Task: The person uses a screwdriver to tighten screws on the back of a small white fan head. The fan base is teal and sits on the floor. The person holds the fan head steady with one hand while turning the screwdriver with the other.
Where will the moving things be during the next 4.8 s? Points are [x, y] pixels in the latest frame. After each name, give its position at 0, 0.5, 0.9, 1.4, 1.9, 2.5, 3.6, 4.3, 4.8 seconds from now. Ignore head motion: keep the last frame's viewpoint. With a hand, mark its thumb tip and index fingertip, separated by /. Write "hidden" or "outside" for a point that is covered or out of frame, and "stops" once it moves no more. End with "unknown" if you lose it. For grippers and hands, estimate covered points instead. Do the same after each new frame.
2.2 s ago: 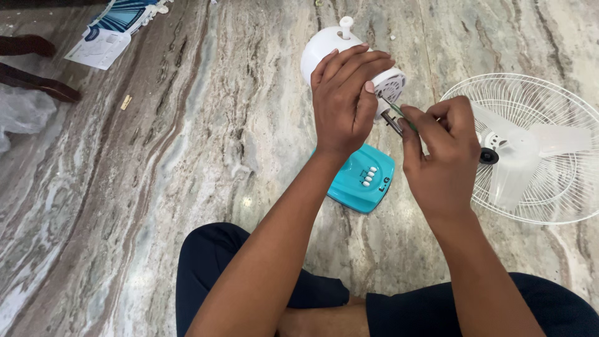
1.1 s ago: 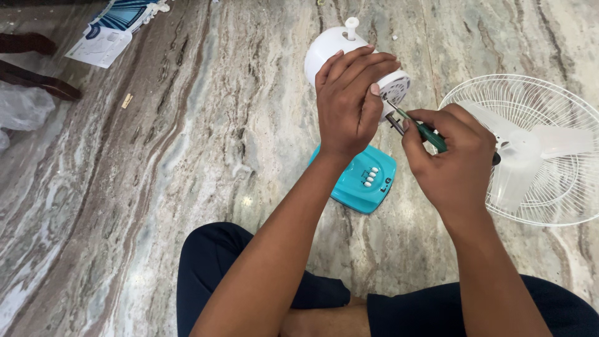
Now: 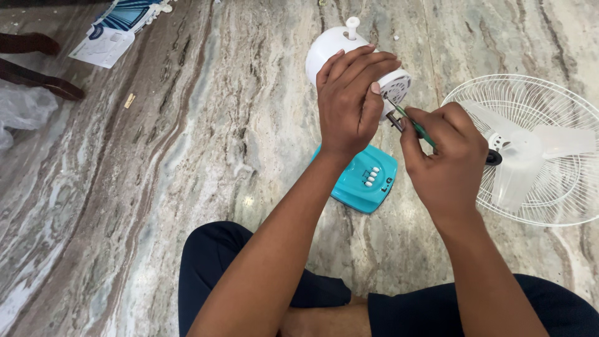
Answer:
green-handled screwdriver: [416, 126] [414, 120] [408, 117] [405, 116] [407, 116] [404, 117] [409, 121] [408, 122] [403, 118]

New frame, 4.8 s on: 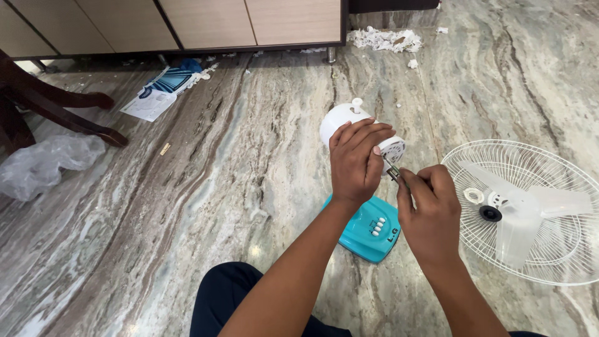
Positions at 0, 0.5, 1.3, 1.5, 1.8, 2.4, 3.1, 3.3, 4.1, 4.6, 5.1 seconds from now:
green-handled screwdriver: [399, 175] [402, 177] [404, 178] [404, 176] [403, 180] [409, 180] [412, 182] [412, 182] [410, 182] stops

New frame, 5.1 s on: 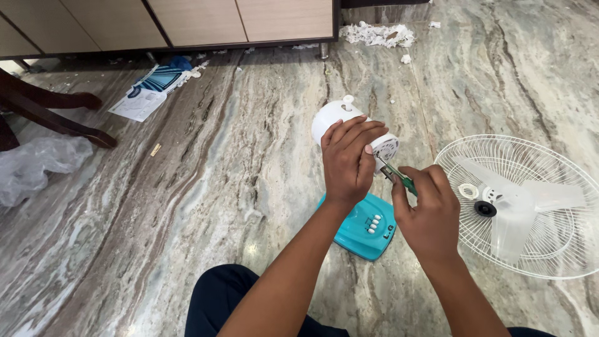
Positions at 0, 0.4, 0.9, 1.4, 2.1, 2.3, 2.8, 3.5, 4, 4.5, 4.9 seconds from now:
left hand: [368, 147]/[385, 130] [368, 146]/[384, 131] [368, 147]/[384, 131] [369, 147]/[385, 131] [369, 149]/[384, 131] [369, 148]/[384, 132] [386, 113]/[376, 124] [377, 95]/[370, 103] stops

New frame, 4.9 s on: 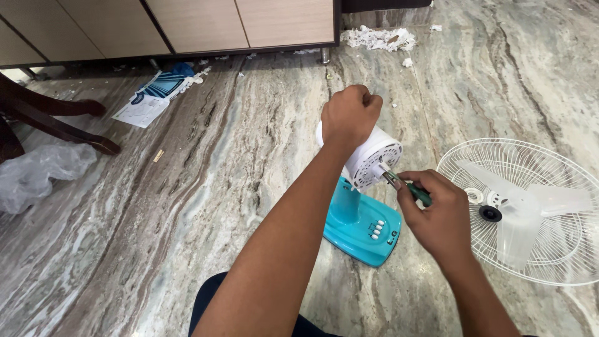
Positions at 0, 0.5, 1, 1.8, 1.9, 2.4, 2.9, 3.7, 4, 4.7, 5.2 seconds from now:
green-handled screwdriver: [409, 187] [407, 174] [396, 172] [433, 222] [437, 227] [437, 215] [453, 196] [436, 184] [423, 182] [414, 184] [424, 182]
left hand: [376, 99]/[369, 107] [377, 99]/[370, 107] [376, 99]/[369, 107] [377, 100]/[371, 106] [377, 100]/[371, 106] [375, 99]/[369, 106] [376, 99]/[371, 105] [365, 105]/[351, 100] [346, 102]/[336, 107] [375, 98]/[363, 88] [386, 138]/[379, 137]
right hand: [398, 187]/[400, 178] [382, 173]/[394, 164] [381, 167]/[389, 164] [425, 223]/[426, 224] [429, 230]/[434, 229] [434, 218]/[437, 214] [438, 189]/[446, 186] [425, 183]/[422, 173] [411, 183]/[409, 172] [401, 182]/[398, 171] [414, 183]/[412, 174]

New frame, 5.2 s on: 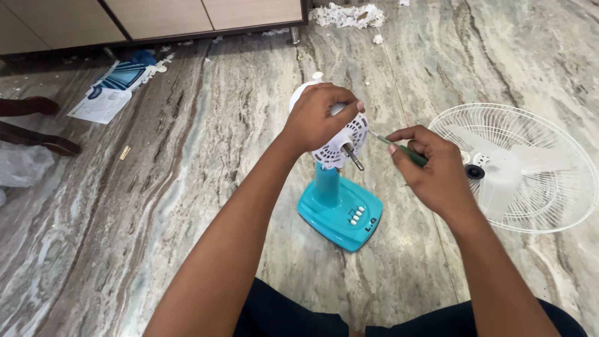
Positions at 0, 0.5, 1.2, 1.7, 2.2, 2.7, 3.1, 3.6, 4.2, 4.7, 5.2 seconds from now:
green-handled screwdriver: [402, 150] [393, 154] [390, 155] [382, 153] [381, 149] [388, 155] [388, 153] [384, 155] [387, 157] [378, 145] [388, 157]
right hand: [393, 151]/[390, 143] [385, 156]/[381, 145] [383, 156]/[383, 145] [378, 159]/[379, 147] [383, 160]/[380, 141] [381, 156]/[379, 146] [385, 151]/[378, 149] [388, 150]/[373, 155] [382, 156]/[380, 147] [385, 159]/[378, 141] [380, 154]/[377, 151]

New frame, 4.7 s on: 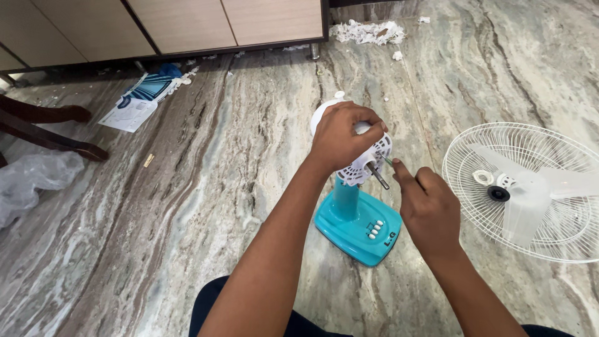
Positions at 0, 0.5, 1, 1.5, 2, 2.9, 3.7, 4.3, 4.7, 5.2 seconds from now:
green-handled screwdriver: [394, 166] [404, 177] [396, 171] [405, 177] [394, 168] [396, 170] [395, 167] [399, 175] [395, 169] [405, 175]
right hand: [401, 179]/[395, 162] [396, 174]/[393, 170] [393, 177]/[395, 167] [393, 173]/[394, 165] [398, 174]/[383, 173] [402, 175]/[386, 177] [400, 182]/[396, 166] [396, 176]/[386, 173] [397, 180]/[394, 165] [398, 180]/[399, 170]

